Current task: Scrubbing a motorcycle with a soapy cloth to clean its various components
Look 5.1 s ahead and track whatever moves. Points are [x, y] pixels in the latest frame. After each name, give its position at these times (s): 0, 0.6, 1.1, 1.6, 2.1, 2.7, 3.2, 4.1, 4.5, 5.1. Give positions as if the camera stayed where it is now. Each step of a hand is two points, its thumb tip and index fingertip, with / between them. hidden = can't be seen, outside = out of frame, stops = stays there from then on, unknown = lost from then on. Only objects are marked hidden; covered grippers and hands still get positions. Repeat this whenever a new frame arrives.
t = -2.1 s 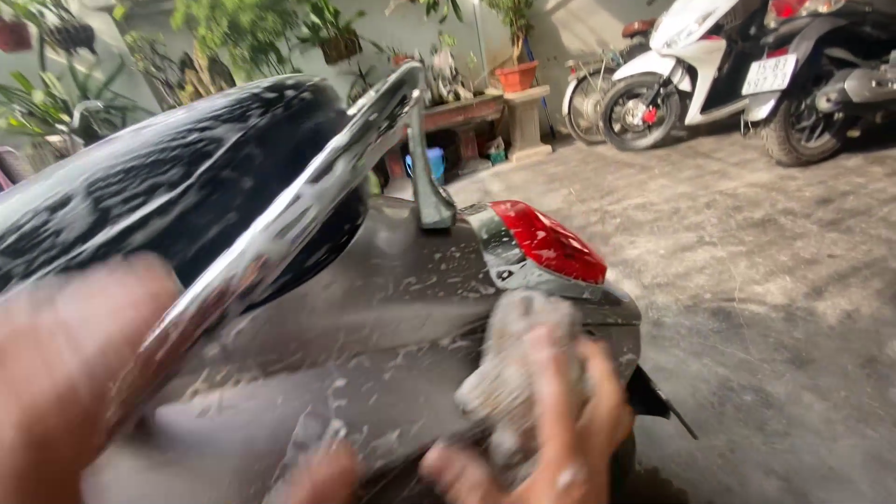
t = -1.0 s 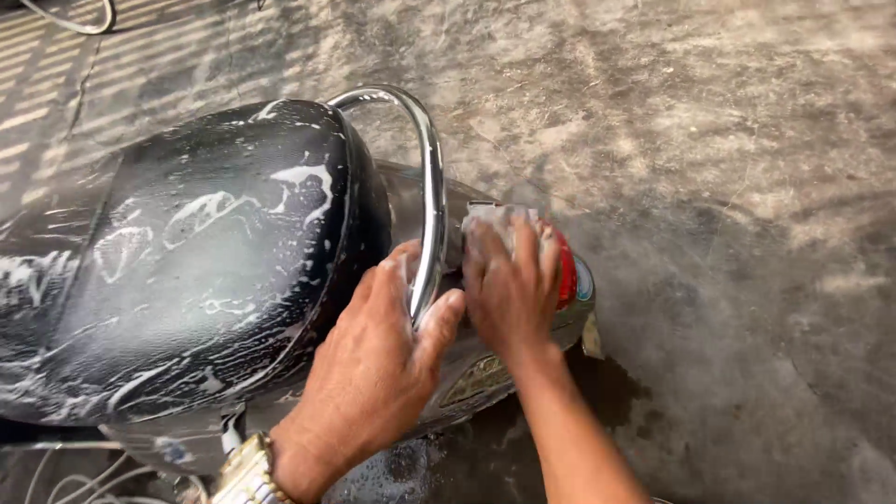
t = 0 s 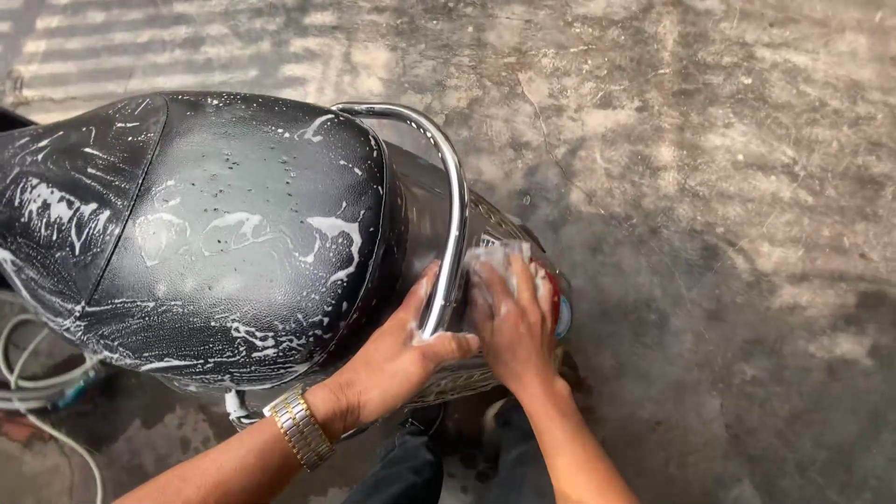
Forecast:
soapy grey-white cloth: [501, 269] [481, 228] [482, 233] [461, 231] [446, 220] [482, 222] [347, 237] [328, 270] [305, 319] [302, 338]
left hand: [474, 344]/[454, 256] [454, 318]/[432, 328] [428, 326]/[421, 338] [411, 330]/[411, 336] [403, 328]/[423, 342] [414, 327]/[402, 330] [446, 371]/[334, 413] [317, 226]/[277, 277] [309, 255]/[242, 350] [287, 290]/[263, 339]
right hand: [477, 286]/[480, 255] [486, 260]/[471, 243] [476, 253]/[450, 230] [454, 233]/[429, 210] [454, 229]/[423, 207] [490, 212]/[457, 202] [403, 267]/[360, 291] [417, 182]/[226, 202] [421, 175]/[234, 204] [421, 169]/[230, 204]

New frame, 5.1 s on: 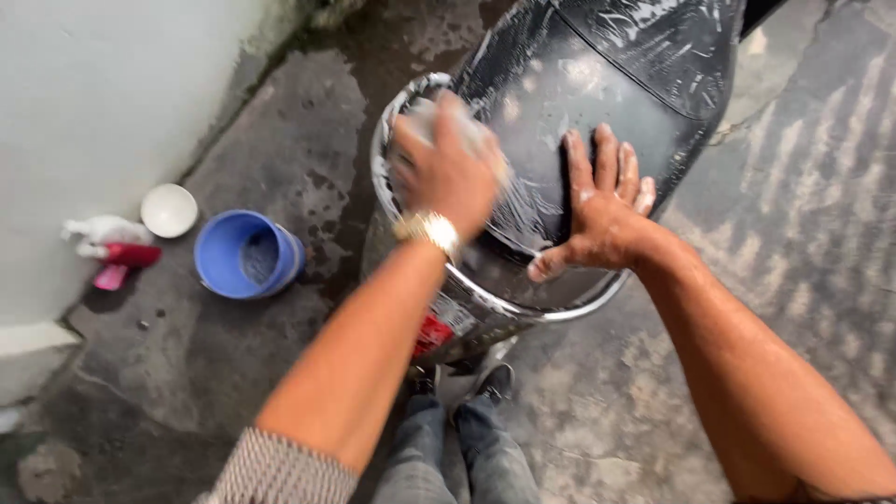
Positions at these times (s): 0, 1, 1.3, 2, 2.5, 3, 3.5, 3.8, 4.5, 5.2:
soapy grey-white cloth: [448, 140] [474, 180] [488, 186] [504, 204] [535, 201] [503, 149] [501, 105] [540, 63] [525, 116] [521, 36]
left hand: [484, 144]/[461, 115] [513, 190]/[481, 133] [525, 189]/[481, 138] [547, 187]/[478, 160] [570, 197]/[490, 204] [509, 224]/[478, 240] [504, 224]/[477, 240] [517, 205]/[479, 242] [515, 166]/[471, 201] [518, 160]/[465, 198]
right hand: [530, 281]/[571, 132] [527, 279]/[568, 130] [535, 282]/[568, 137] [601, 298]/[577, 152] [582, 292]/[513, 202] [536, 202]/[469, 170] [534, 130]/[492, 104] [554, 105]/[525, 71] [528, 116]/[508, 102] [514, 55]/[500, 50]

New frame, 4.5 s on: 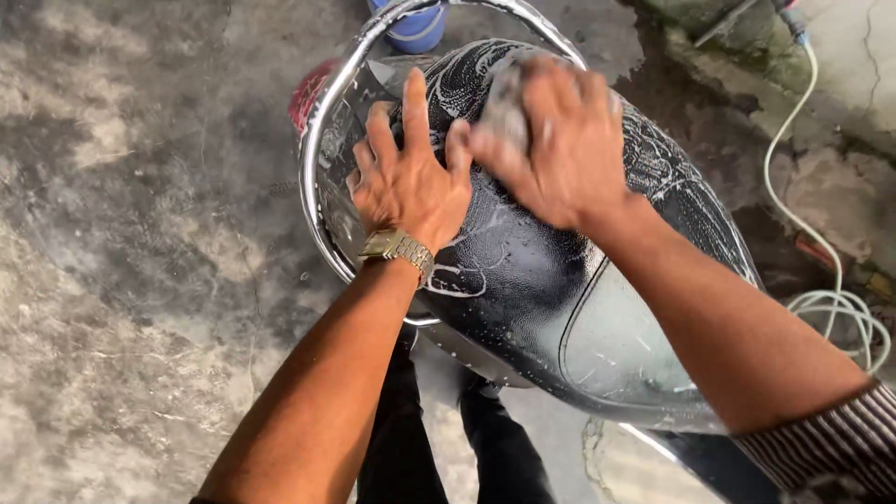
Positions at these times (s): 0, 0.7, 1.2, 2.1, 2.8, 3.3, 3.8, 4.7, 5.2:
soapy grey-white cloth: [515, 109] [619, 106] [645, 116] [550, 170] [430, 320] [430, 317] [410, 319] [347, 253] [322, 221]
left hand: [464, 124]/[415, 71] [469, 122]/[420, 69] [469, 125]/[421, 71] [471, 149]/[445, 82] [418, 295]/[378, 256] [406, 312]/[410, 288] [389, 278]/[365, 252] [341, 227]/[317, 202] [313, 186]/[301, 162]
right hand: [508, 100]/[532, 93] [592, 93]/[603, 92] [597, 92]/[597, 82] [510, 174]/[543, 143] [426, 319]/[432, 327] [441, 331]/[448, 338] [397, 311]/[412, 315] [342, 241]/[344, 243] [309, 200]/[316, 204]

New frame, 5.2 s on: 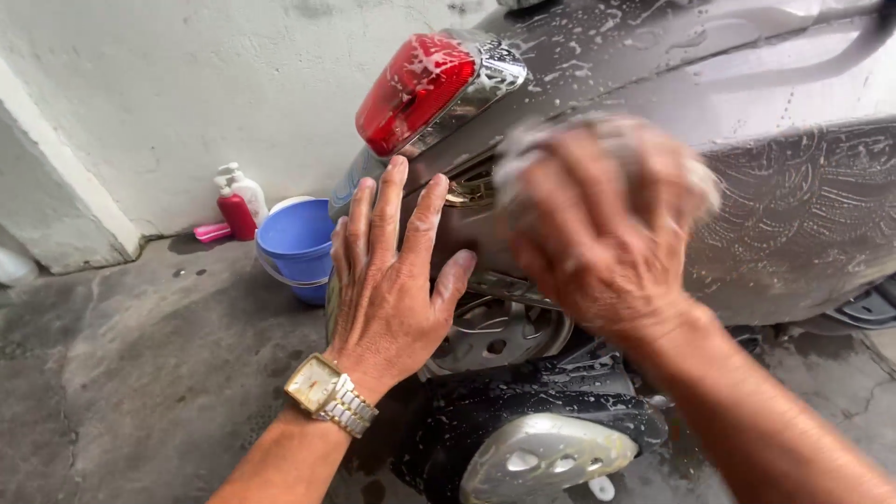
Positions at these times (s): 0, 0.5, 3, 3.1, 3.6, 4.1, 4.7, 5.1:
soapy grey-white cloth: [595, 168] [575, 142] [510, 343] [545, 394] [569, 417] [588, 434] [570, 432] [635, 421]
left hand: [464, 263]/[439, 183] [408, 212]/[401, 143] [509, 361]/[471, 316] [556, 421]/[516, 369] [560, 443]/[540, 397] [489, 422]/[473, 410] stops
right hand: [517, 207]/[556, 150] [474, 155]/[492, 136] [523, 242]/[573, 198] [518, 232]/[583, 207] outside/[536, 394] [576, 432]/[590, 408] [556, 438]/[575, 405] [623, 427]/[643, 417]

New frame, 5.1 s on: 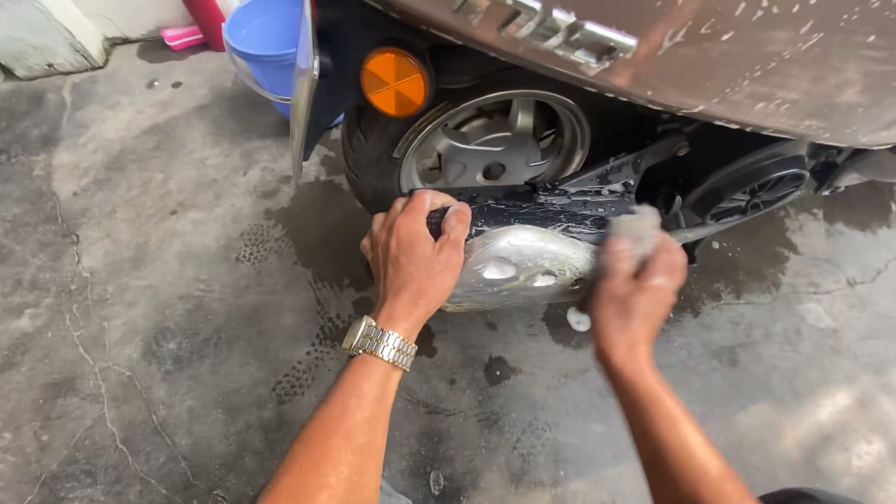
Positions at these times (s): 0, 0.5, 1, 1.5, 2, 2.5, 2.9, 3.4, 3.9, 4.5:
soapy grey-white cloth: [633, 238] [643, 243] [653, 241] [581, 206] [515, 177] [639, 235] [480, 214] [457, 248] [434, 316] [496, 230]
left hand: [462, 214]/[455, 213] [455, 215]/[451, 211] [450, 215]/[452, 208] [444, 216]/[448, 205] [406, 193]/[416, 185] [406, 199]/[425, 194] [422, 239]/[418, 196] [489, 247]/[422, 211] [393, 314]/[421, 276] [520, 228]/[478, 184]
right hand: [618, 242]/[643, 235] [629, 244]/[651, 240] [634, 236]/[650, 236] [573, 200]/[589, 192] [497, 196]/[520, 192] [630, 237]/[644, 225] [461, 246]/[471, 196] [530, 281]/[491, 198] [522, 308]/[491, 194] [585, 296]/[582, 147]

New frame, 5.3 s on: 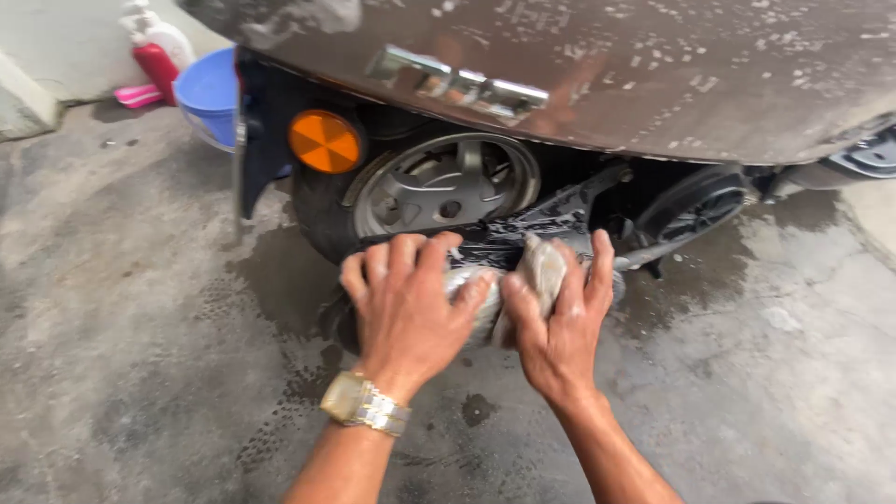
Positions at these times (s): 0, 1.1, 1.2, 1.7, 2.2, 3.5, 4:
soapy grey-white cloth: [539, 277] [550, 308] [628, 281] [569, 233] [568, 229] [504, 274] [547, 259]
left hand: [486, 274]/[457, 240] [453, 256]/[443, 235] [454, 260]/[434, 239] [441, 255]/[437, 244] [433, 254]/[434, 245] [422, 252]/[435, 242] [412, 250]/[432, 240]
right hand: [512, 286]/[547, 246] [536, 284]/[571, 288] [598, 270]/[639, 294] [545, 223]/[588, 217] [549, 219]/[589, 221] [477, 292]/[518, 252] [524, 268]/[562, 249]

